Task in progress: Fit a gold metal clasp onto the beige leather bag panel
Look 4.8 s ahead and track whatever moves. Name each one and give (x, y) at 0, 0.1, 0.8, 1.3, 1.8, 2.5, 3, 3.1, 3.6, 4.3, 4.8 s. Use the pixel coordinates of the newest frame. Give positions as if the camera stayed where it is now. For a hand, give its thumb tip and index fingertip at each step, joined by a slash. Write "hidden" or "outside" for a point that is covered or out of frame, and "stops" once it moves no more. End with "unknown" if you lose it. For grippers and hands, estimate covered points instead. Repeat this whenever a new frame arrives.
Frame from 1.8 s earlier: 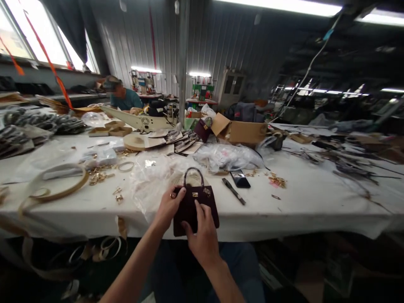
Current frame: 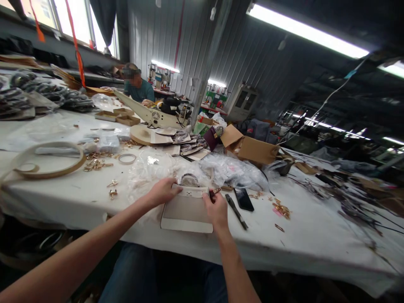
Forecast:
burgundy and beige leather bag panel with handle: (187, 209) (187, 207) (184, 205) (187, 206) (195, 212) (197, 213) (187, 212) (185, 213) (187, 213) (193, 208) (190, 211)
small metal clasp plate: hidden hidden hidden hidden hidden hidden hidden hidden (153, 160) (201, 183) (202, 197)
left hand: (181, 187)/(177, 189) (181, 187)/(177, 188) (183, 183)/(177, 184) (182, 184)/(178, 181) (183, 189)/(181, 188) (182, 190)/(181, 189) (181, 192)/(183, 184) (182, 192)/(184, 181) (182, 190)/(185, 181) (181, 188)/(182, 187) (185, 195)/(191, 190)
right hand: (204, 191)/(206, 191) (204, 191)/(205, 192) (207, 191)/(210, 186) (209, 192)/(215, 183) (209, 195)/(210, 190) (212, 190)/(223, 184) (152, 163)/(151, 166) (151, 163)/(150, 165) (151, 161)/(151, 162) (200, 181)/(199, 181) (204, 199)/(201, 196)

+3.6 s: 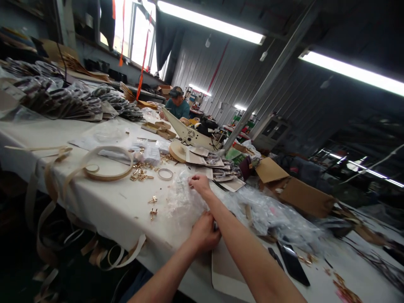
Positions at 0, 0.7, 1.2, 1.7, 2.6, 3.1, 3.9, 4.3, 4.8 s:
burgundy and beige leather bag panel with handle: (229, 265) (237, 260) (233, 263) (231, 261) (240, 267) (236, 266) stops
small metal clasp plate: (190, 182) (250, 229) (250, 248) (249, 249) (244, 238) (238, 235) (239, 236) (239, 237) (241, 240)
left hand: (223, 229)/(226, 218) (220, 225)/(220, 223) (227, 238)/(233, 232) (231, 244)/(233, 235) unknown
right hand: (189, 182)/(188, 183) (251, 228)/(247, 226) (253, 253)/(247, 246) (255, 258)/(248, 251) (250, 242)/(244, 240) (243, 240)/(237, 236) (245, 243)/(236, 239) (247, 252)/(236, 241) (247, 250)/(237, 242)

